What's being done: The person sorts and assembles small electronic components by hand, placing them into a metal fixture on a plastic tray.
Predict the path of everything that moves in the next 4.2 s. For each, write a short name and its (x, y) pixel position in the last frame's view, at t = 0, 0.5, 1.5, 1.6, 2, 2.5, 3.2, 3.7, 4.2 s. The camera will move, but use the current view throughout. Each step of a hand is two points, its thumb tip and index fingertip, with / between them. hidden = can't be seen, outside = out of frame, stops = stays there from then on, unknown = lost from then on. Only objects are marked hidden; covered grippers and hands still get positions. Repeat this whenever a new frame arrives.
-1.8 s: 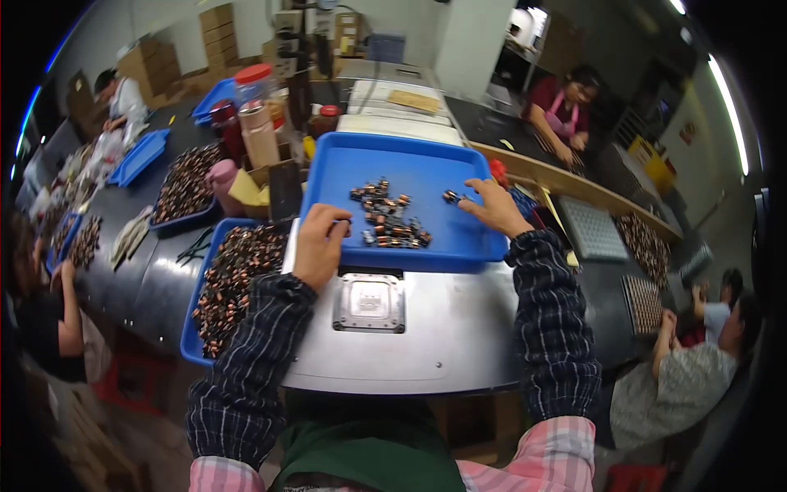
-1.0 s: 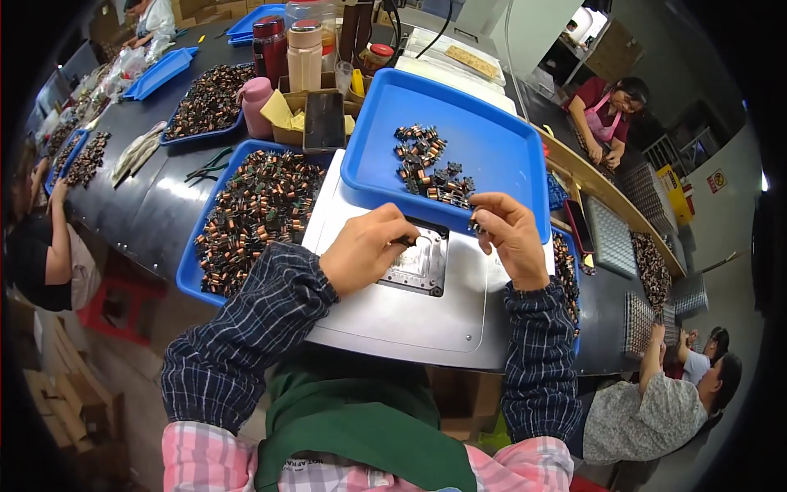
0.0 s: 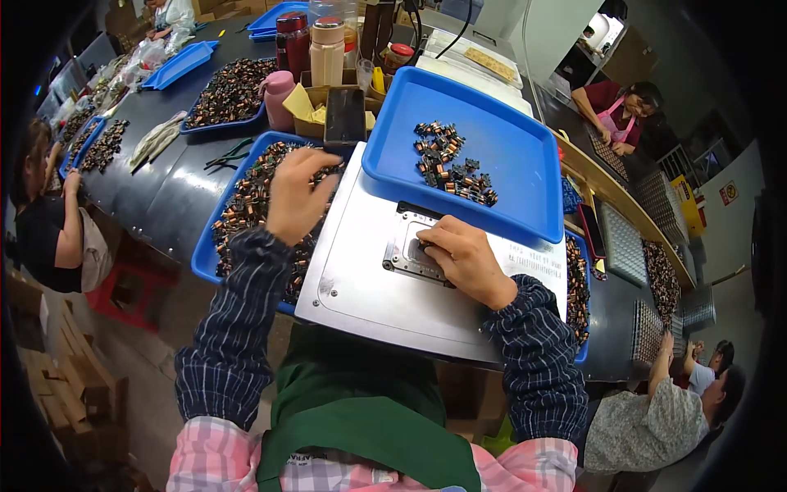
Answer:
small copper coil component: (423, 245) (521, 196) (433, 243) (428, 242) (431, 240) hidden hidden hidden hidden
small copper coil component: hidden (430, 151) (417, 177) (416, 191) (423, 221) (436, 246) hidden hidden hidden
handful of copper coil components: hidden hidden hidden hidden hidden (489, 181) (521, 199) (435, 244) (430, 245)
left hand: (334, 178)/(337, 162) (418, 153)/(431, 143) (405, 178)/(416, 166) (405, 193)/(415, 181) (412, 222)/(420, 213) (434, 241)/(439, 239) (313, 202)/(316, 193) (402, 156)/(416, 147) (418, 138)/(418, 138)
right hand: (432, 249)/(424, 235) (523, 184)/(515, 180) (440, 249)/(439, 238) (436, 249)/(435, 238) (444, 238)/(441, 231) (488, 186)/(492, 173) (527, 177)/(517, 169) (436, 250)/(431, 232) (432, 246)/(426, 236)

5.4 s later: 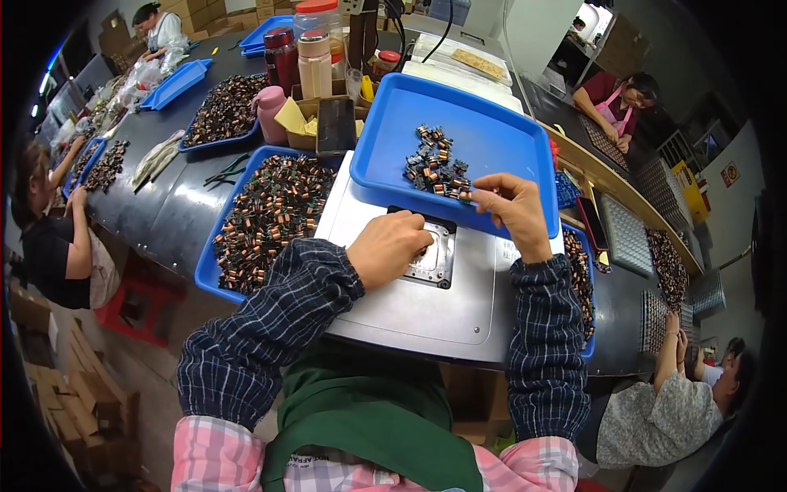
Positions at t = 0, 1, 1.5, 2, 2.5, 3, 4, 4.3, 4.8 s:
small copper coil component: hidden (416, 165) (407, 183) (396, 204) (402, 216) (408, 229) hidden hidden hidden
handful of copper coil components: (471, 193) (488, 185) (503, 174) (424, 239) (423, 243) (426, 237) (509, 191) (511, 183) (423, 241)
left hand: (421, 249)/(427, 244) (407, 164)/(423, 158) (402, 161)/(407, 151) (396, 213)/(401, 194) (398, 219)/(402, 207) (401, 231)/(406, 222) (327, 195)/(329, 183) (380, 170)/(389, 158) (405, 166)/(408, 154)
right hand: (476, 194)/(475, 188) (481, 180)/(485, 171) (510, 170)/(511, 165) (430, 241)/(430, 231) (428, 245)/(429, 235) (435, 234)/(432, 228) (504, 198)/(505, 182) (503, 188)/(504, 182) (421, 244)/(421, 233)

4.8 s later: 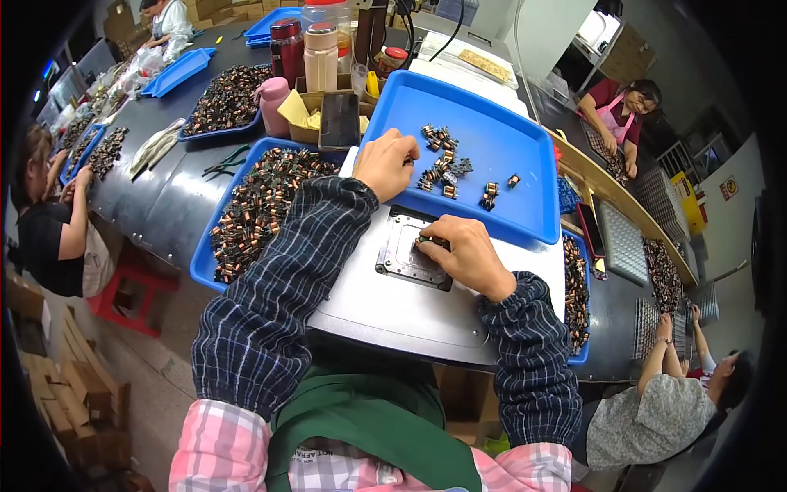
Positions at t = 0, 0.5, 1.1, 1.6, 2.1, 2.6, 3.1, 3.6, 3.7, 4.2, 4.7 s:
small copper coil component: (408, 160) (419, 204) (434, 213) (438, 211) (421, 224) (430, 248) hidden hidden hidden hidden hidden
handful of copper coil components: (428, 242) (447, 239) (595, 308) hidden hidden hidden hidden hidden hidden hidden hidden
handful of copper coil components: (513, 181) (513, 181) (513, 181) (513, 181) (513, 181) (522, 175) (423, 247) (418, 244) (418, 246) (512, 192) (536, 198)
left hand: (411, 166)/(415, 153) (431, 211)/(429, 201) (453, 224)/(460, 212) (453, 219)/(458, 206) (430, 229)/(436, 219) (434, 243)/(440, 238) (301, 205)/(303, 191) (425, 181)/(416, 173) (432, 181)/(422, 175) (442, 183)/(432, 181) (425, 171)/(429, 155)
right hand: (426, 246)/(427, 234) (450, 238)/(450, 231) (590, 298)/(595, 295) (569, 296)/(576, 292) (535, 187)/(536, 176) (521, 176)/(526, 173) (430, 251)/(424, 239) (424, 249)/(416, 240) (425, 252)/(418, 243) (512, 170)/(503, 168) (533, 179)/(524, 175)

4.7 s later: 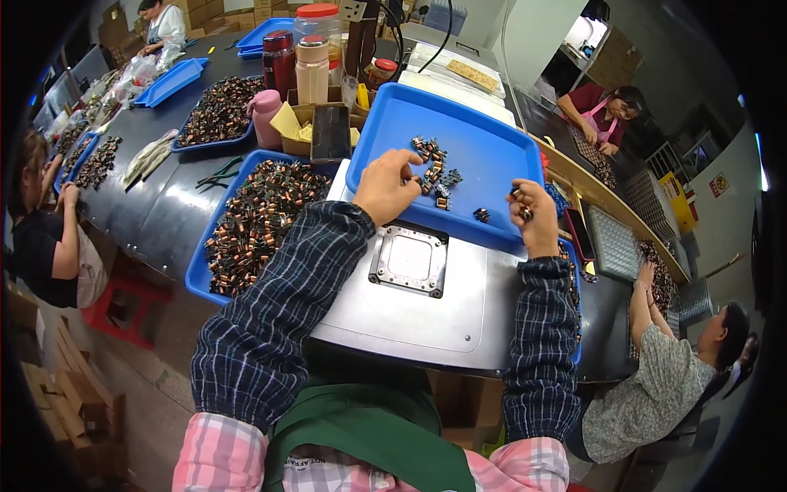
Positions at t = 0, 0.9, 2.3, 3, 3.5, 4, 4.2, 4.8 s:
handful of copper coil components: (523, 205) (470, 226) hidden (470, 197) (449, 237) (420, 256) (417, 257) (485, 225)
small copper coil component: (417, 182) (426, 271) (430, 254) (460, 259) (418, 227) (400, 225) (400, 228) (410, 255)
left hand: (414, 183)/(417, 168) (421, 272)/(432, 261) (426, 255)/(434, 246) (453, 255)/(467, 248) (418, 236)/(426, 222) (399, 231)/(404, 217) (399, 232)/(403, 218) (407, 257)/(416, 247)
right hand: (518, 188)/(509, 184) (465, 210)/(454, 199) (485, 205)/(492, 204) (514, 201)/(508, 194) (454, 246)/(448, 230) (420, 262)/(410, 247) (417, 263)/(408, 250) (475, 196)/(470, 188)

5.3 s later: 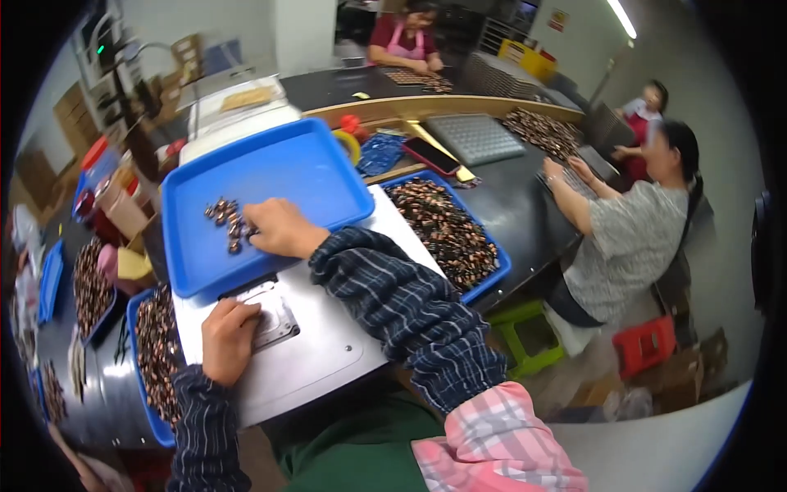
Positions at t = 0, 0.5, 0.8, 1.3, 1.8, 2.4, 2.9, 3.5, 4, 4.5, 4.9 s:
handful of copper coil components: (270, 255) (279, 227) (285, 211) (276, 235) (229, 329) (230, 332) (250, 232) (257, 245) (240, 296) (233, 338) (234, 338)
small copper coil component: hidden hidden hidden hidden (186, 277) (199, 285) (182, 310) (228, 347) (235, 346) hidden hidden
left hand: (251, 319)/(254, 309) (172, 368)/(166, 357) (156, 330)/(151, 318) (206, 279)/(204, 266) (190, 286)/(185, 276) (193, 286)/(187, 274) (187, 320)/(182, 304) (229, 351)/(227, 338) (231, 348)/(233, 342) (154, 369)/(145, 359) (187, 303)/(187, 295)
right hand: (257, 235)/(257, 224) (279, 214)/(285, 202) (282, 207)/(284, 209) (268, 219)/(256, 211) (229, 343)/(221, 331) (231, 336)/(222, 327) (235, 250)/(235, 231) (238, 229)/(233, 222) (225, 297)/(219, 284) (235, 343)/(226, 337) (231, 340)/(225, 336)

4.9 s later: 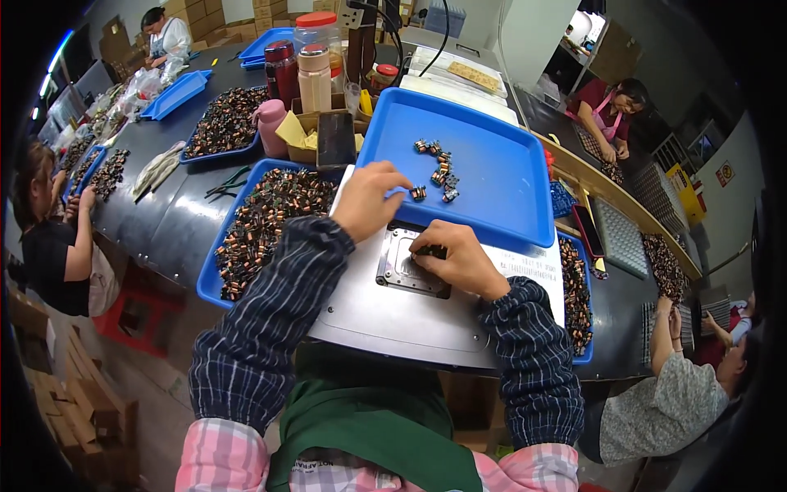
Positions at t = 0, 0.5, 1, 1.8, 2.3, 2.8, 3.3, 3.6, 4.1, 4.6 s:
handful of copper coil components: (428, 252) (488, 192) (460, 188) (468, 193) (472, 196) (459, 225) (426, 254) (530, 228) (594, 316) hidden
small copper coil component: (418, 193) (420, 175) (386, 204) (403, 224) (420, 250) (421, 249) hidden hidden hidden hidden
left hand: (398, 195)/(402, 188) (414, 181)/(420, 169) (391, 214)/(394, 199) (406, 236)/(409, 223) (419, 251)/(422, 243) (414, 251)/(422, 242) (310, 211)/(310, 196) (444, 191)/(452, 170) (499, 212)/(497, 204) (505, 211)/(499, 207)
right hand: (423, 252)/(419, 245) (467, 191)/(469, 187) (449, 190)/(452, 186) (471, 196)/(465, 188) (456, 203)/(456, 189) (452, 232)/(452, 223) (421, 256)/(427, 247) (523, 239)/(523, 226) (591, 312)/(596, 306) (584, 306)/(600, 301)

